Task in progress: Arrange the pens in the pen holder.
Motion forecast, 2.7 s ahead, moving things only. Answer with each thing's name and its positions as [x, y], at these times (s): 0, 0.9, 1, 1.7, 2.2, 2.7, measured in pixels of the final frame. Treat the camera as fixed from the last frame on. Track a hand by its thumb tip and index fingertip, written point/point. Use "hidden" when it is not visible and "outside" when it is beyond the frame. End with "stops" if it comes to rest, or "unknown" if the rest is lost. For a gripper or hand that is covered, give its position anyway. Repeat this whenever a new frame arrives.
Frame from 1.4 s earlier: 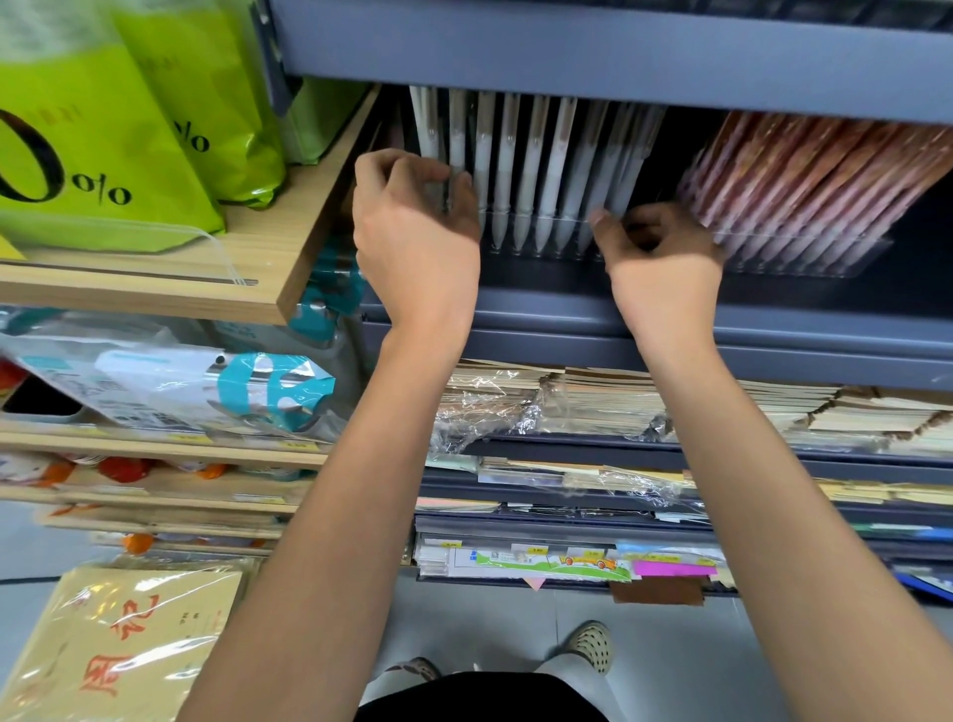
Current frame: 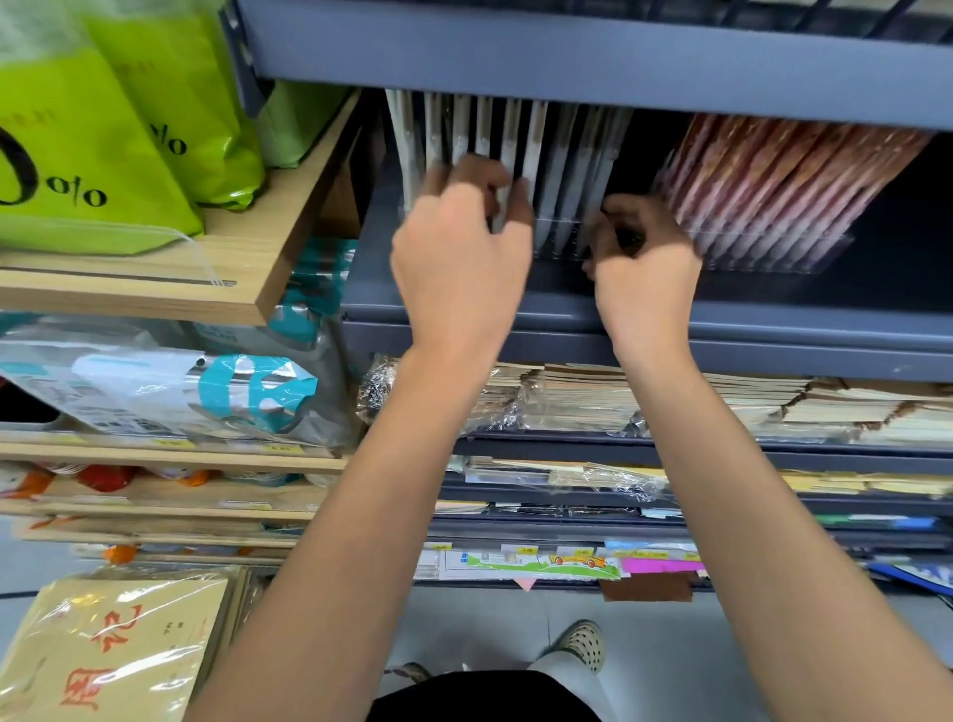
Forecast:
left hand: [511, 179]/[500, 184] [552, 184]/[545, 187] [550, 185]/[544, 183] [540, 194]/[545, 217] [538, 202]/[558, 213] [542, 191]/[532, 210]

